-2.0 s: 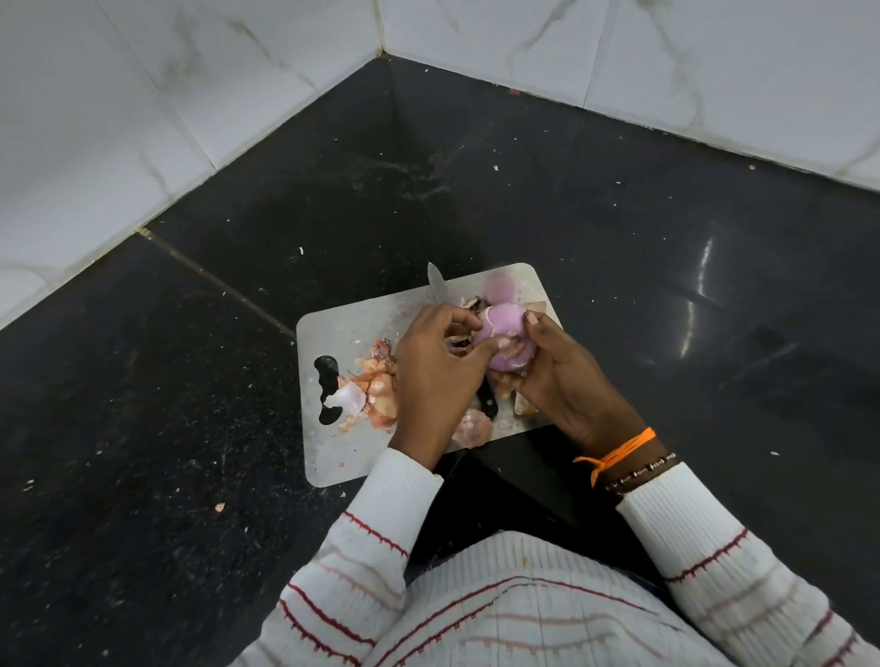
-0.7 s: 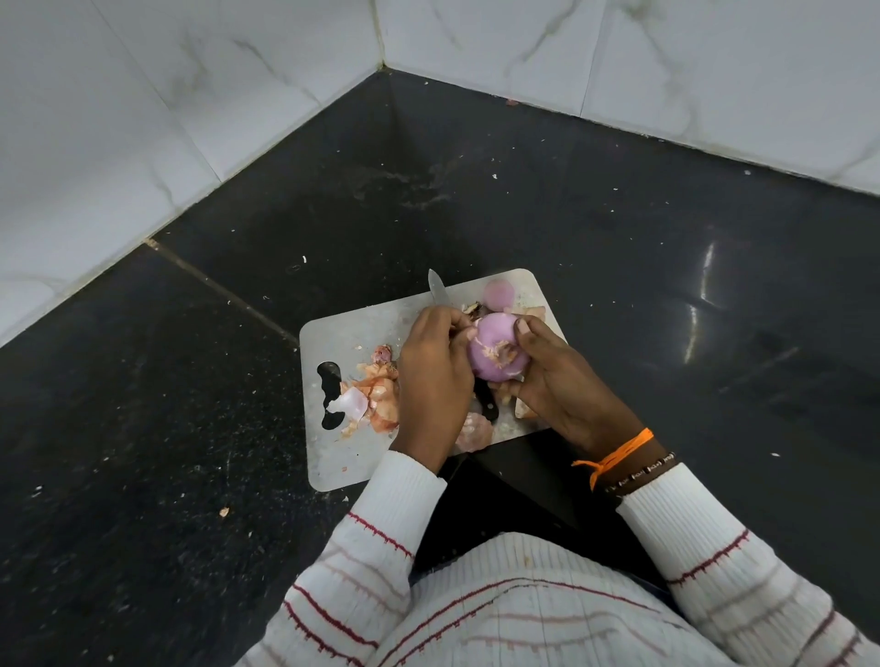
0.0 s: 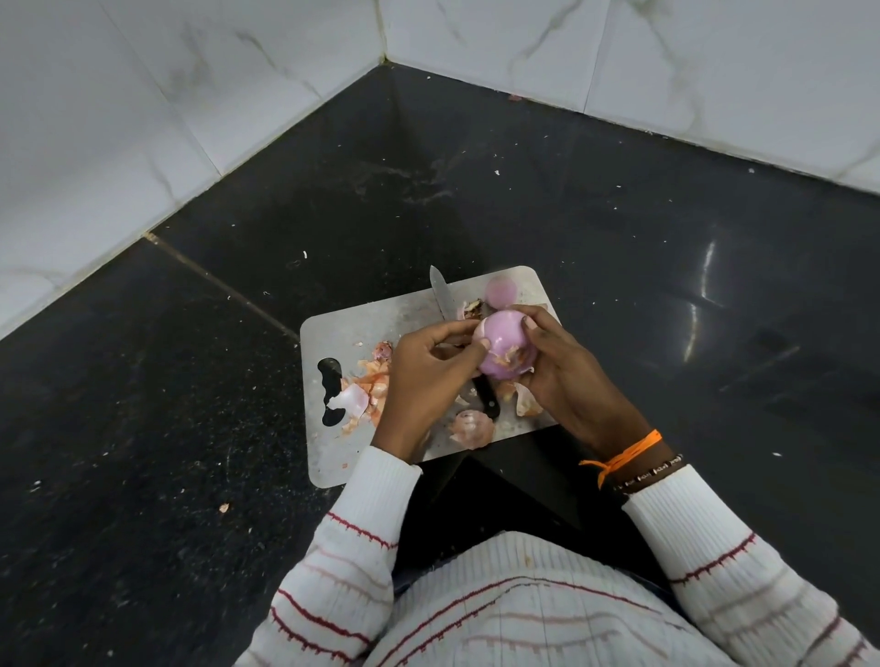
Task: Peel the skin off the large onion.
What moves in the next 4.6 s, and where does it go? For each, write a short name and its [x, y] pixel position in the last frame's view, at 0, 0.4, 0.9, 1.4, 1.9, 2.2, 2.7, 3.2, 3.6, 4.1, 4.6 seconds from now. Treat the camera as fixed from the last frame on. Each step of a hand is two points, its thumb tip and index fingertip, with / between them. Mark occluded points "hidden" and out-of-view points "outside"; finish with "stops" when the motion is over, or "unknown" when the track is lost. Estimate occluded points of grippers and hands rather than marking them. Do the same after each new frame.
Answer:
large red onion: [505, 344] [499, 350] [498, 358] [509, 347] [506, 330] [501, 333] [499, 339] [481, 335] [473, 340] stops
left hand: [485, 340]/[485, 318] [490, 350]/[486, 330] [482, 353]/[487, 340] [466, 341]/[476, 328] [464, 325]/[470, 295] [487, 322]/[479, 299] [477, 327]/[474, 309] [475, 322]/[470, 300] [500, 350]/[470, 300] [508, 350]/[480, 302] [493, 352]/[471, 307]
right hand: [521, 319]/[496, 313] [507, 326]/[488, 319] [503, 331]/[484, 326] [531, 310]/[490, 314] [523, 313]/[499, 303] [510, 326]/[503, 308] [501, 331]/[498, 313] [494, 338]/[510, 334] [492, 337]/[498, 310] [503, 325]/[501, 323] [537, 317]/[526, 322]

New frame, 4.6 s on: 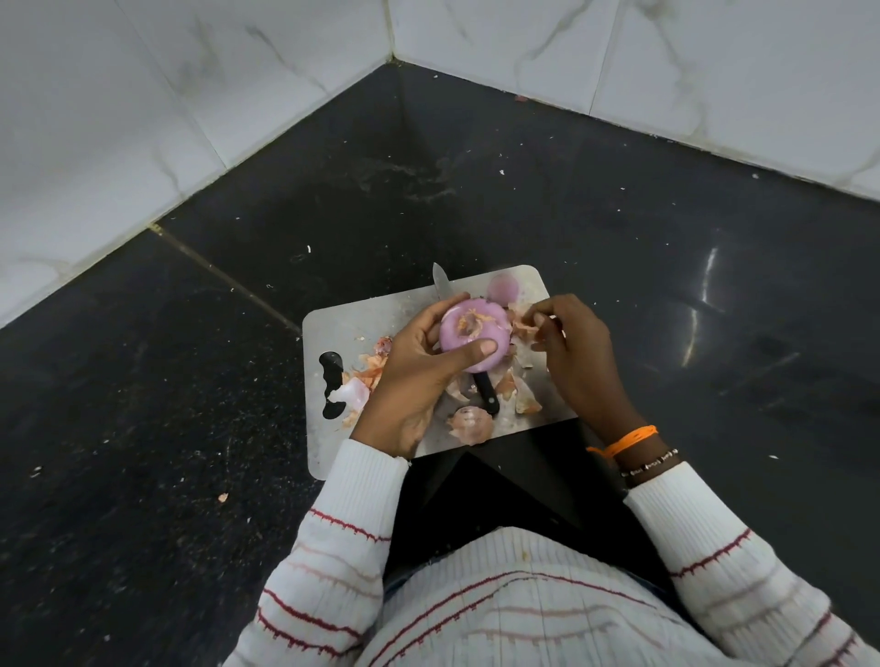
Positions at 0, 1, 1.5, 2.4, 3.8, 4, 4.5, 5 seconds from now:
left hand: [495, 348]/[474, 303] [488, 339]/[495, 309] [477, 336]/[478, 320] [487, 344]/[483, 316] [499, 373]/[487, 314] [507, 378]/[495, 309] [503, 343]/[473, 306] [497, 365]/[475, 300]
right hand: [538, 315]/[528, 320] [552, 318]/[553, 322] [499, 336]/[497, 320] [532, 347]/[516, 332] [509, 334]/[498, 311] [525, 325]/[518, 335] [510, 317]/[506, 308] [502, 312]/[487, 303]

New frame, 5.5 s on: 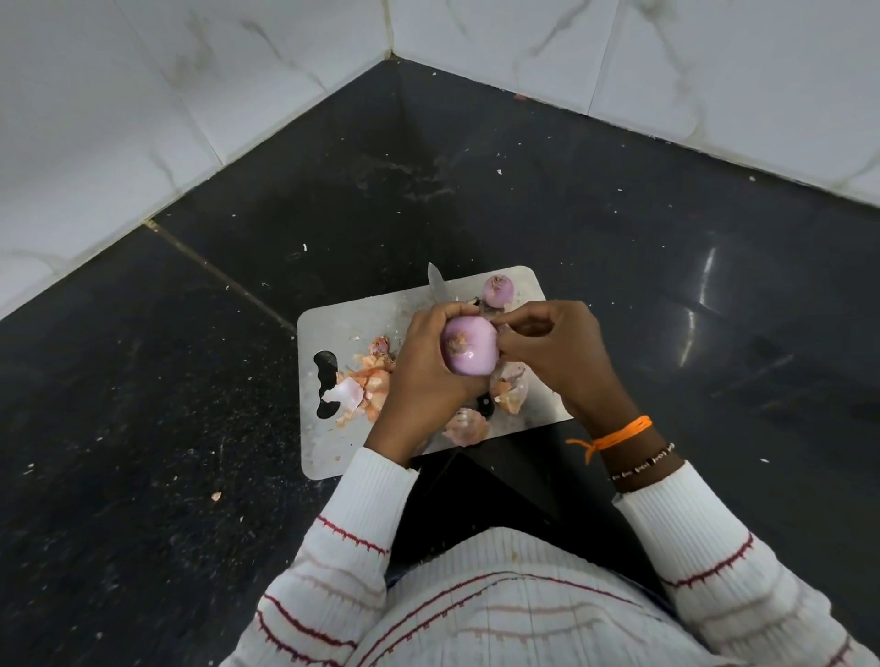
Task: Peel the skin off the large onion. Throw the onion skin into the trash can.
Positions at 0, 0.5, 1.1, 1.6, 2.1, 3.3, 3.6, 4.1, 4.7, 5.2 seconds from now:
large red onion: [470, 345] [472, 327] [420, 329] [413, 324] [434, 331] [534, 335] stops
black-handled knife: [437, 285] [437, 285] [437, 285] [437, 285] [437, 285] [437, 285] [408, 290] [413, 316] [403, 316] [413, 335]
pile of onion skins: [366, 385] [366, 385] [454, 364] [449, 374] [463, 370] [450, 366] [448, 360] [443, 357] [439, 359] [442, 364]
left hand: [500, 370]/[476, 306] [510, 363]/[479, 290] [458, 346]/[418, 290] [444, 343]/[406, 281] [465, 358]/[428, 291] [425, 372]/[414, 356] [445, 377]/[416, 340] [434, 371]/[404, 340] [429, 355]/[399, 326] [425, 355]/[419, 333]
right hand: [498, 336]/[487, 322] [509, 334]/[497, 315] [469, 355]/[484, 318] [473, 348]/[457, 325] [493, 376]/[480, 372] [487, 351]/[473, 324] [459, 359]/[461, 329] [474, 371]/[460, 321] [467, 367]/[457, 320] [467, 367]/[452, 319]

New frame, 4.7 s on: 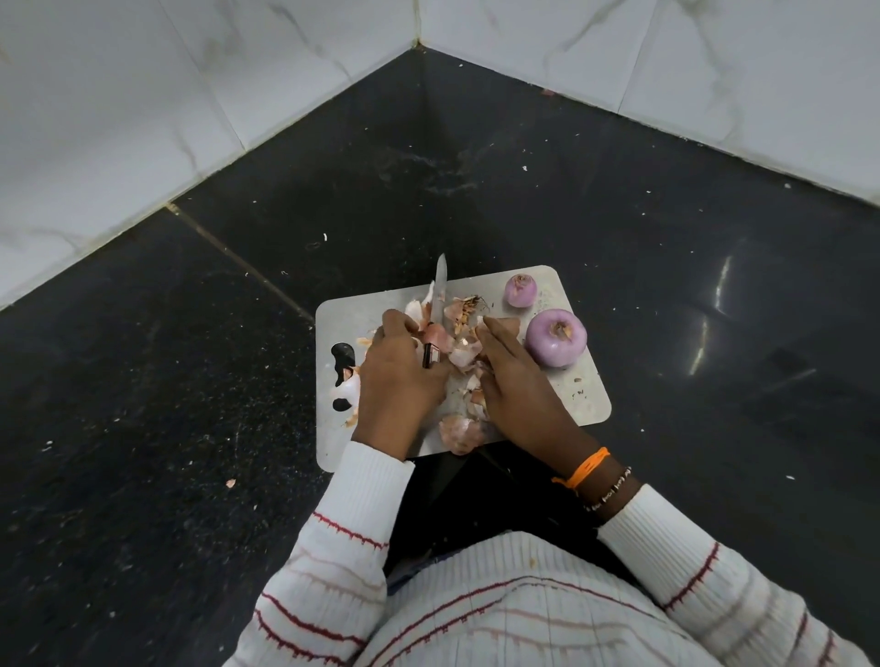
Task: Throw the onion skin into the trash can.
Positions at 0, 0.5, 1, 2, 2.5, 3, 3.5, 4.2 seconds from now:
black-handled knife: [436, 314] [445, 333] [415, 320] [365, 316] [364, 310] [356, 309] [387, 320] [468, 353]
pile of onion skins: [461, 358] [465, 363] [442, 358] [426, 367] [419, 364] [410, 374] [420, 376] [420, 376]
left hand: [450, 352]/[421, 322] [446, 353]/[440, 330] [419, 352]/[406, 319] [384, 341]/[365, 312] [385, 340]/[358, 309] [384, 349]/[360, 320] [413, 364]/[394, 335] [414, 366]/[414, 345]
right hand: [487, 367]/[479, 318] [487, 367]/[474, 317] [455, 332]/[467, 286] [458, 447]/[469, 360] [435, 332]/[441, 287] [405, 324]/[404, 297] [430, 305]/[412, 298] [477, 356]/[489, 339]

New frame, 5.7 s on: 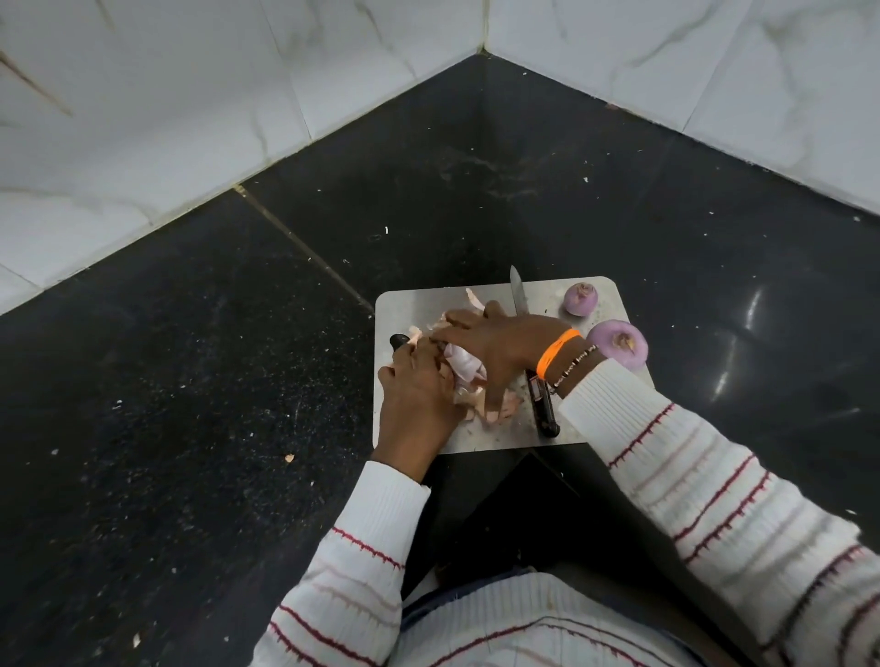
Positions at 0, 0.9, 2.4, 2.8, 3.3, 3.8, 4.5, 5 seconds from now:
pile of onion skins: [465, 369] [467, 380] [458, 372] [455, 372] [474, 404] [479, 552] outside outside
left hand: [466, 390]/[428, 331] [478, 414]/[439, 324] [432, 374]/[449, 358] [431, 375]/[439, 357] [460, 404]/[461, 381] [459, 538]/[456, 508] outside outside
right hand: [491, 414]/[431, 330] [490, 418]/[443, 330] [473, 363]/[463, 358] [477, 368]/[475, 348] [492, 399]/[483, 374] [491, 539]/[471, 518] outside outside

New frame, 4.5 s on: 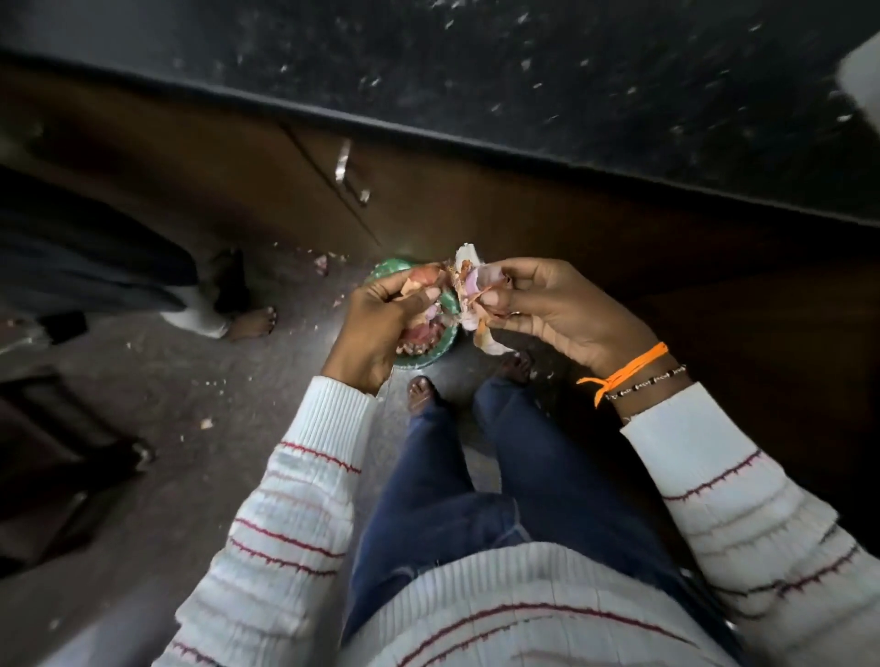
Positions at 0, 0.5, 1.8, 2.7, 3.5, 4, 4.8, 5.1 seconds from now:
pile of onion skins: [458, 296] [379, 325] [383, 324] hidden hidden hidden hidden hidden
left hand: [436, 297]/[447, 275] [368, 328]/[371, 320] [376, 335]/[379, 321] [636, 271]/[668, 268] outside outside outside outside
right hand: [483, 301]/[472, 276] [394, 320]/[388, 312] [402, 324]/[396, 318] [700, 288]/[702, 275] outside outside outside outside

